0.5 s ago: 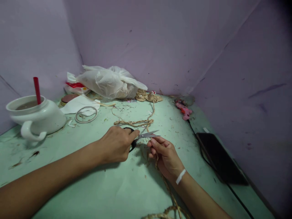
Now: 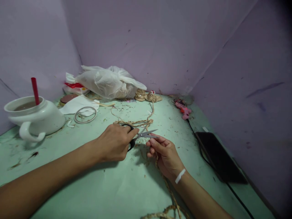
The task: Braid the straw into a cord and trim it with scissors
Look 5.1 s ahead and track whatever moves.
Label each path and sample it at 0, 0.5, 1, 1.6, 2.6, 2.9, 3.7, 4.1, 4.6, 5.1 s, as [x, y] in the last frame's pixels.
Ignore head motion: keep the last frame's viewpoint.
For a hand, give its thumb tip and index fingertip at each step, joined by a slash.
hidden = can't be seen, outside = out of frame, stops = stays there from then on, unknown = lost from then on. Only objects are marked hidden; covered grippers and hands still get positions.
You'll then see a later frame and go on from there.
black-handled scissors: [138, 136] [137, 134] [137, 135] [130, 124] [100, 122] [100, 122] [112, 113] [133, 132] [139, 140] [138, 139]
left hand: [128, 144]/[138, 132] [125, 140]/[136, 134] [125, 143]/[136, 132] [120, 132]/[126, 130] [143, 154]/[140, 160] [144, 157]/[141, 164] [106, 122]/[112, 112] [134, 142]/[136, 133] [131, 147]/[140, 135] [127, 144]/[139, 135]

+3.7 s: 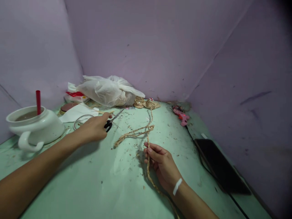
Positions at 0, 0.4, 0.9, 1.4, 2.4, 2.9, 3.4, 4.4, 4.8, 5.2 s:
black-handled scissors: [111, 121] [131, 141] [137, 149] [137, 147] [138, 146] [138, 144] [139, 146] [140, 145] [111, 116] [110, 120]
left hand: [105, 131]/[112, 120] [133, 151]/[135, 141] [130, 156]/[139, 143] [125, 153]/[138, 143] [130, 154]/[139, 141] [131, 152]/[140, 138] [132, 155]/[141, 140] [131, 153]/[140, 146] [108, 125]/[108, 123] [114, 122]/[113, 123]
right hand: [146, 148]/[145, 145] [147, 147]/[147, 144] [146, 149]/[146, 147] [145, 150]/[145, 148] [151, 154]/[148, 148] [151, 146]/[152, 142] [149, 148]/[151, 149] [149, 148]/[149, 145] [150, 150]/[148, 142] [149, 148]/[146, 143]

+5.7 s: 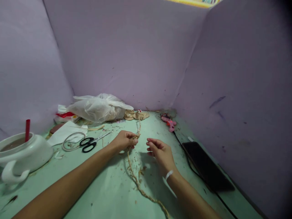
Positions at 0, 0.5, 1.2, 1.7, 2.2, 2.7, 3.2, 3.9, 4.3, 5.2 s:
braided straw cord: [136, 137] [132, 134] [127, 132] [129, 130] [128, 134] [123, 130] [128, 136] [125, 129] [127, 129] [125, 133]
left hand: [139, 140]/[139, 141] [131, 137]/[131, 140] [128, 132]/[126, 135] [126, 132]/[126, 134] [126, 135]/[126, 137] [120, 130]/[120, 133] [125, 136]/[126, 139] [120, 128]/[120, 130] [127, 128]/[125, 130] [117, 137]/[116, 142]
right hand: [147, 142]/[146, 140] [134, 135]/[132, 133] [130, 133]/[129, 127] [128, 131]/[129, 130] [129, 137]/[130, 134] [131, 132]/[132, 130] [130, 138]/[131, 137] [136, 137]/[137, 135] [129, 131]/[129, 127] [135, 134]/[132, 127]

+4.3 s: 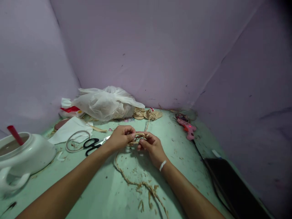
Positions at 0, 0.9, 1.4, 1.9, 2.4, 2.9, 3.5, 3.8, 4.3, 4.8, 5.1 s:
braided straw cord: [138, 137] [134, 141] [145, 150] [151, 131] [146, 130] [145, 122] [127, 157] [133, 146] [127, 145] [145, 142] [142, 165]
left hand: [138, 136]/[135, 138] [125, 148]/[123, 153] [138, 175]/[141, 176] [142, 159]/[148, 153] [120, 129]/[120, 126] [112, 138]/[114, 139] [122, 140]/[117, 145] [132, 173]/[131, 165] [123, 104]/[124, 107] unknown
right hand: [140, 140]/[140, 134] [147, 142]/[143, 133] [150, 118]/[149, 120] [166, 88]/[165, 87] [212, 72]/[211, 67] [248, 14]/[246, 15] [146, 155]/[150, 159] [141, 176]/[140, 173] [153, 175]/[149, 171] [147, 164]/[148, 167] [145, 178]/[141, 169]

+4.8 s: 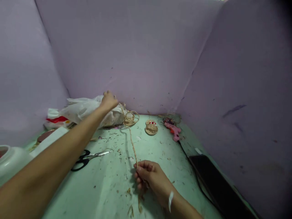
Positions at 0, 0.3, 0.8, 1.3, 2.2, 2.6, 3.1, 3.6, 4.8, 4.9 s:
black-handled scissors: [89, 158] [89, 158] [89, 158] [89, 158] [89, 158] [89, 158] [89, 158] [89, 158] [101, 152] [100, 154]
braided straw cord: [132, 144] [129, 166] [121, 174] [114, 187] [115, 183] [115, 183] [122, 178] [121, 180] [132, 174] [133, 173]
right hand: [134, 165]/[136, 169] [131, 178]/[128, 170] [130, 192]/[126, 191] outside outside/[104, 218] outside [114, 197]/[117, 187] [119, 199]/[112, 196] [129, 184]/[128, 176] [129, 183]/[129, 175]

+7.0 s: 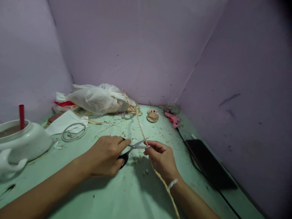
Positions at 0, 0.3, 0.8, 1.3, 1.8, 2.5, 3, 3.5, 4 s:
black-handled scissors: [130, 148] [130, 146] [129, 141] [120, 138] [117, 137] [119, 139] [129, 148] [132, 150] [127, 138]
braided straw cord: [146, 142] [146, 142] [149, 141] [132, 149] [127, 155] [129, 153] [144, 146] stops
left hand: [118, 156]/[129, 143] [118, 152]/[130, 141] [119, 148]/[129, 142] [127, 144]/[125, 138] [125, 141]/[123, 134] [129, 144]/[126, 134] [124, 156]/[130, 145] [123, 157]/[132, 144] [125, 149]/[130, 143]
right hand: [145, 148]/[144, 143] [145, 146]/[144, 143] [147, 144]/[146, 142] [133, 158]/[132, 152] [126, 168]/[124, 164] [130, 162]/[125, 162] [141, 150]/[144, 149] [143, 150]/[143, 150] [142, 149]/[144, 147]

